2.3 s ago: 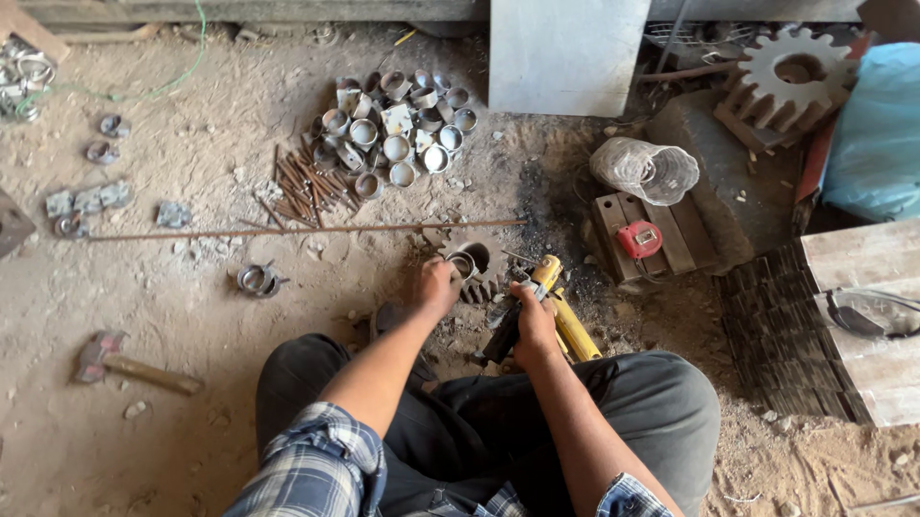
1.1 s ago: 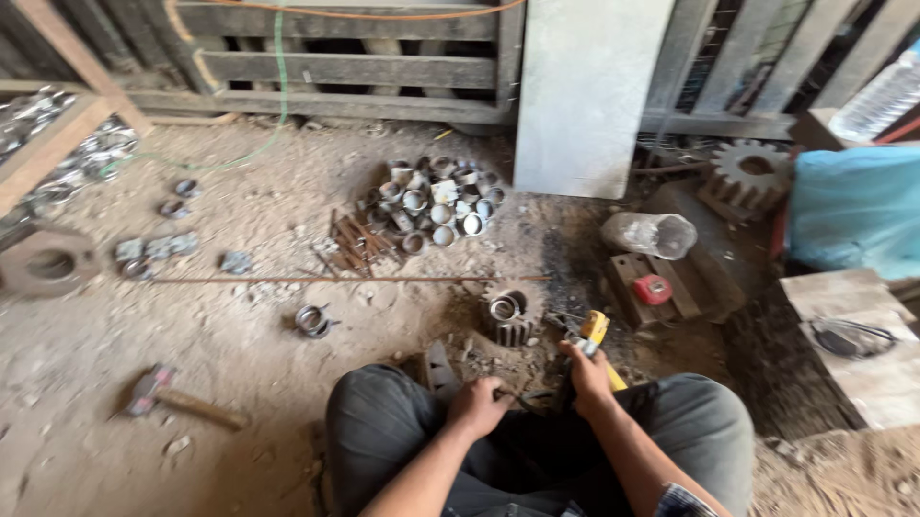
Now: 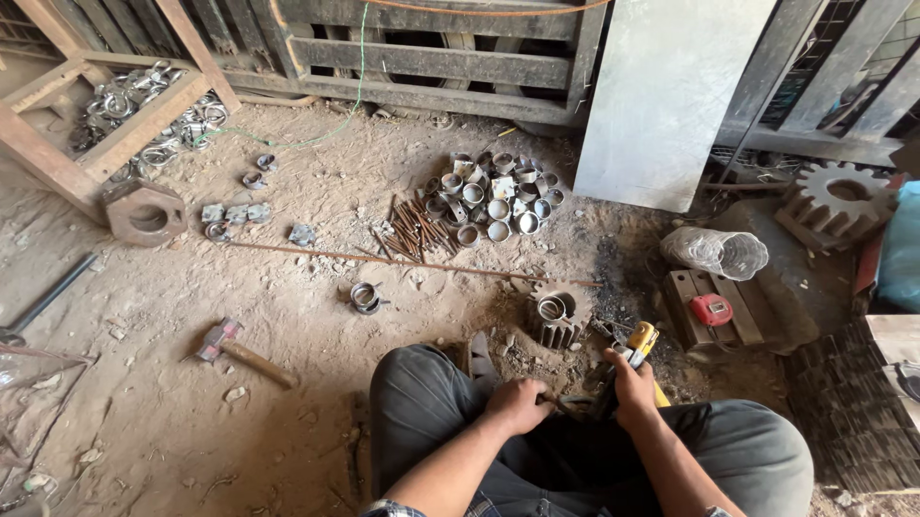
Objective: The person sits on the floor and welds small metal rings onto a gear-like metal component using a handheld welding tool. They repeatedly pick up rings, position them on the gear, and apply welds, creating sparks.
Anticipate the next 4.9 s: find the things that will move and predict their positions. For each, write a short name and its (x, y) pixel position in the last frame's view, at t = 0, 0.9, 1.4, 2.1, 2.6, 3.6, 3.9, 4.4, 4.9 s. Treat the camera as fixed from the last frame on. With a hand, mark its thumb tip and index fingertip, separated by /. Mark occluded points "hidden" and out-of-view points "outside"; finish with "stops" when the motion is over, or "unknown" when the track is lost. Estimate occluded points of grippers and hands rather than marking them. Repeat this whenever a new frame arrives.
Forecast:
left hand: (552, 409)/(550, 400) (549, 411)/(548, 400) (549, 410)/(549, 401) (550, 412)/(548, 404) (548, 413)/(548, 400) (555, 416)/(554, 407) (554, 417)/(553, 407) (519, 333)/(507, 318) (430, 220)/(430, 222)

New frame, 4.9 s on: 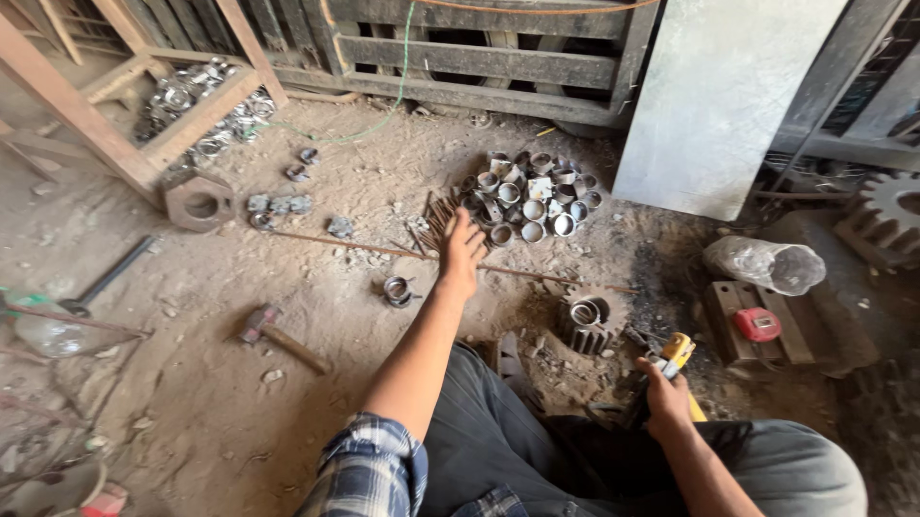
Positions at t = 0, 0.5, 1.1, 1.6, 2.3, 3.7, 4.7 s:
yellow and black welding electrode holder: (668, 366) (663, 365) (663, 360) (624, 370) (620, 365) (622, 360) (622, 354)
left hand: (462, 212)/(462, 214) (569, 354)/(565, 357) (575, 401)/(570, 389) (572, 414)/(569, 399) (574, 420)/(571, 403) (561, 326)/(563, 323) (553, 344)/(566, 329)
right hand: (643, 361)/(645, 364) (637, 359)/(638, 361) (639, 358)/(638, 358) (602, 367)/(611, 372) (599, 360)/(609, 364) (600, 355)/(608, 359) (598, 350)/(610, 353)

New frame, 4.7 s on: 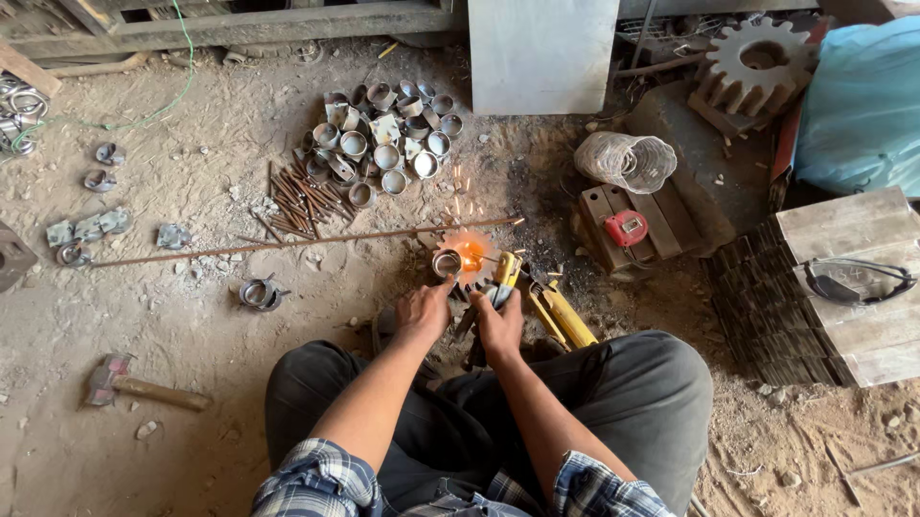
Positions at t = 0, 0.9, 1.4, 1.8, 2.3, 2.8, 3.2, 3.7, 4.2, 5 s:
left hand: (437, 294)/(449, 274) (438, 293)/(443, 276) (445, 305)/(433, 318) (445, 337)/(437, 336) (447, 338)/(444, 335) (430, 288)/(421, 295) stops

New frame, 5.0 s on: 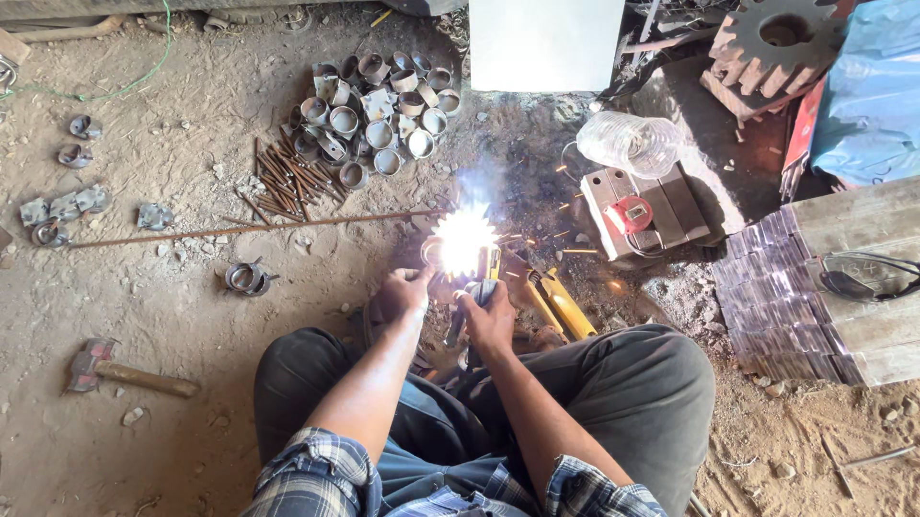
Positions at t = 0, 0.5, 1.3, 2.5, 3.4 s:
yellow and black welding electrode holder: (486, 284) (498, 277) (486, 283) (497, 275) (548, 254)
left hand: (432, 267)/(420, 278) (430, 299)/(418, 304) (426, 306)/(419, 309) (424, 305)/(418, 302) (427, 298)/(421, 297)
right hand: (461, 294)/(477, 290) (470, 284)/(489, 284) (460, 291)/(478, 289) (470, 279)/(491, 280) (520, 252)/(528, 256)

